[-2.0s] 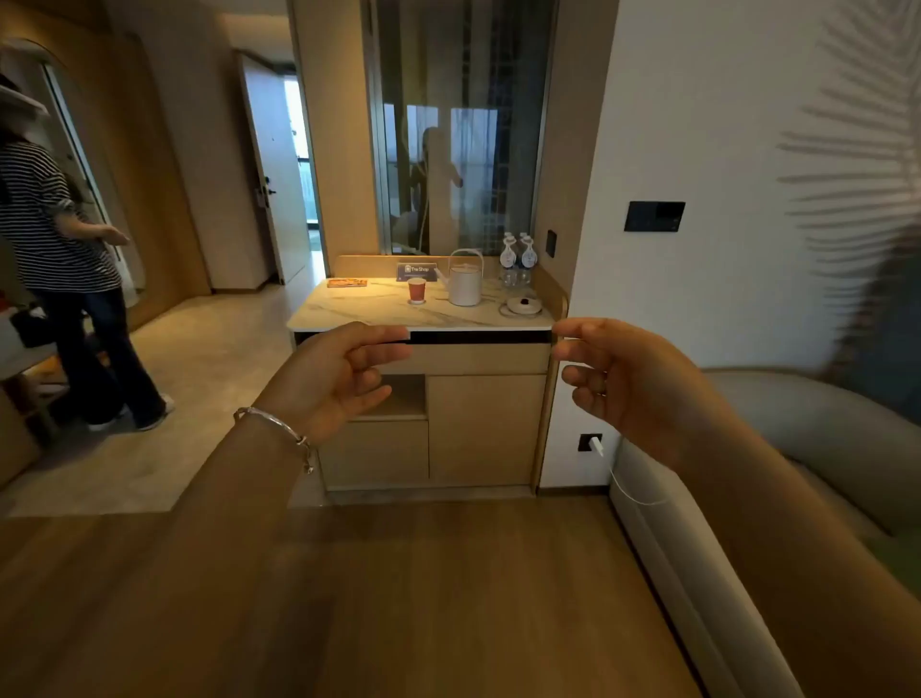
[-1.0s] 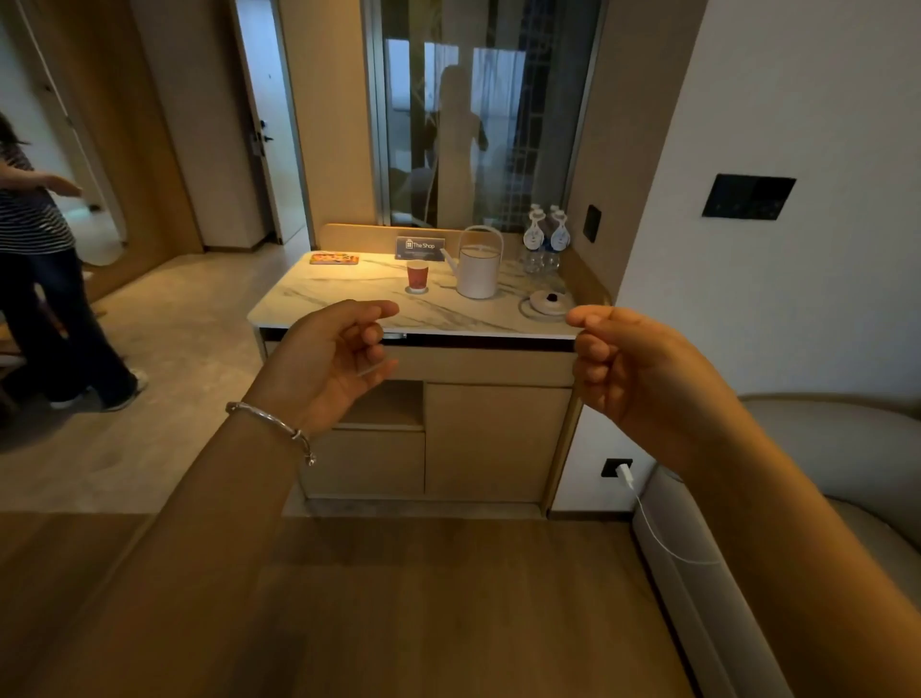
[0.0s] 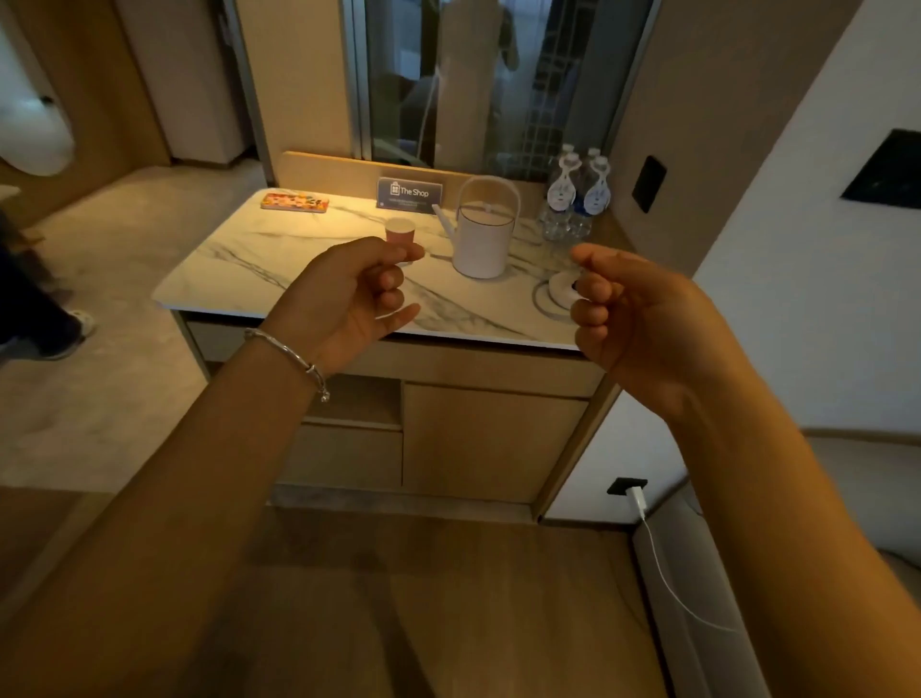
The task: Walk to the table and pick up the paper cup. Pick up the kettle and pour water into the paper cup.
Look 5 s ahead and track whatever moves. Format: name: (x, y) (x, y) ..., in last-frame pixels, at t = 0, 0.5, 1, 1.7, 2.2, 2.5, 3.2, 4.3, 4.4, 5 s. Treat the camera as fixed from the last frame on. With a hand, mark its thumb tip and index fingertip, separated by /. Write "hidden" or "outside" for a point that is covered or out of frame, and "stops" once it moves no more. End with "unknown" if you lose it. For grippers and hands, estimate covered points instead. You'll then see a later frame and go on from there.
white electric kettle: (482, 239) (482, 239) (482, 239) (482, 239) (482, 239) (482, 239) (484, 236) (484, 229) (485, 228) (484, 220)
left hand: (405, 251)/(425, 252) (367, 185)/(381, 185) (378, 159)/(390, 158) (377, 124)/(386, 123) (382, 128)/(390, 125) (387, 142)/(393, 141) (406, 243)/(397, 216) (426, 233)/(418, 213) (426, 232)/(418, 213) (421, 243)/(412, 222)
right hand: (583, 257)/(567, 251) (484, 187)/(472, 179) (467, 152)/(459, 148) (452, 116)/(444, 110) (459, 109)/(452, 104) (470, 110)/(461, 109) (482, 166)/(487, 190) (472, 163)/(476, 178) (471, 162)/(476, 176) (459, 157)/(467, 170)

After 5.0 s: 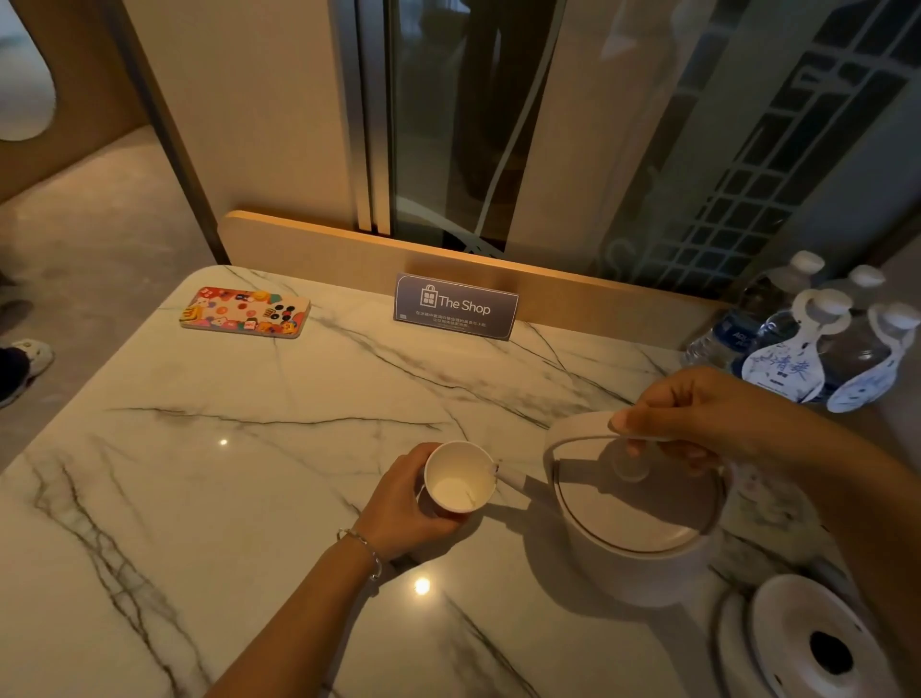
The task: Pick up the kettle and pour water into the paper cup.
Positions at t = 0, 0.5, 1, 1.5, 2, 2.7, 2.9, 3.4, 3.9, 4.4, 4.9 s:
right hand: (618, 424)/(637, 459) (605, 425)/(626, 459) (600, 424)/(624, 456) (599, 422)/(623, 454) (600, 424)/(628, 458) (604, 426)/(631, 458) (604, 424)/(633, 457) stops

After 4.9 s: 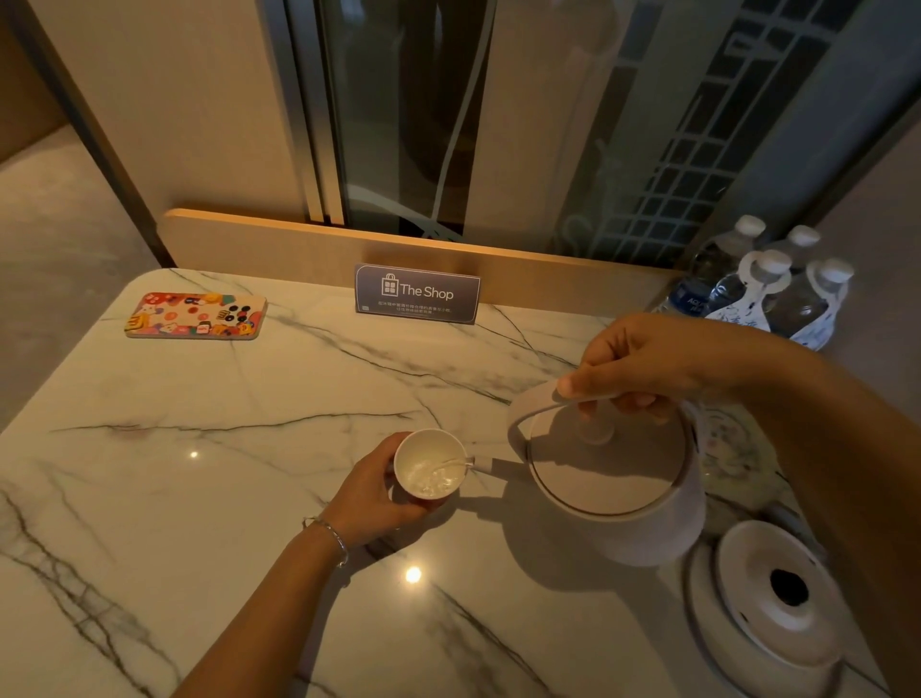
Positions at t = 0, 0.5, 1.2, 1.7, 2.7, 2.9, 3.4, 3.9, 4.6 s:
white electric kettle: (612, 475) (613, 474) (614, 473) (616, 472) (615, 471) (615, 470) (619, 468) (615, 467) (589, 481)
right hand: (561, 391)/(586, 422) (557, 389)/(590, 421) (564, 391)/(590, 423) (562, 388)/(588, 420) (560, 387)/(586, 419) (559, 387)/(587, 416) (561, 384)/(584, 416) (563, 383)/(588, 415) (619, 401)/(623, 434)

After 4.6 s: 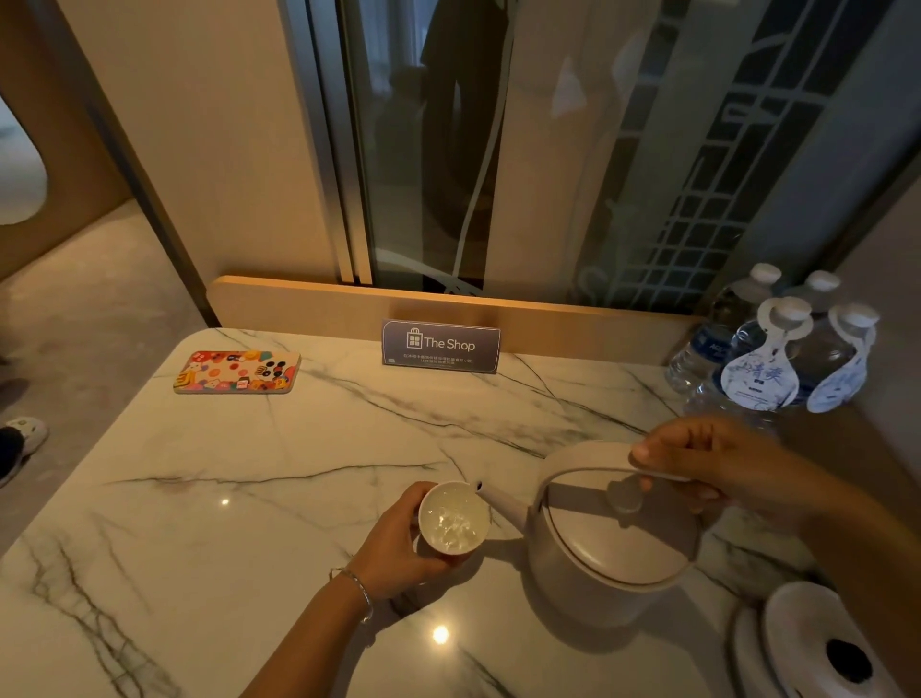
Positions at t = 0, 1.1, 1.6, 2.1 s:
white electric kettle: (610, 540) (620, 560) (648, 561) (662, 585)
right hand: (635, 457)/(642, 490) (643, 482)/(647, 507) (672, 476)/(695, 510) (751, 458)/(731, 454)

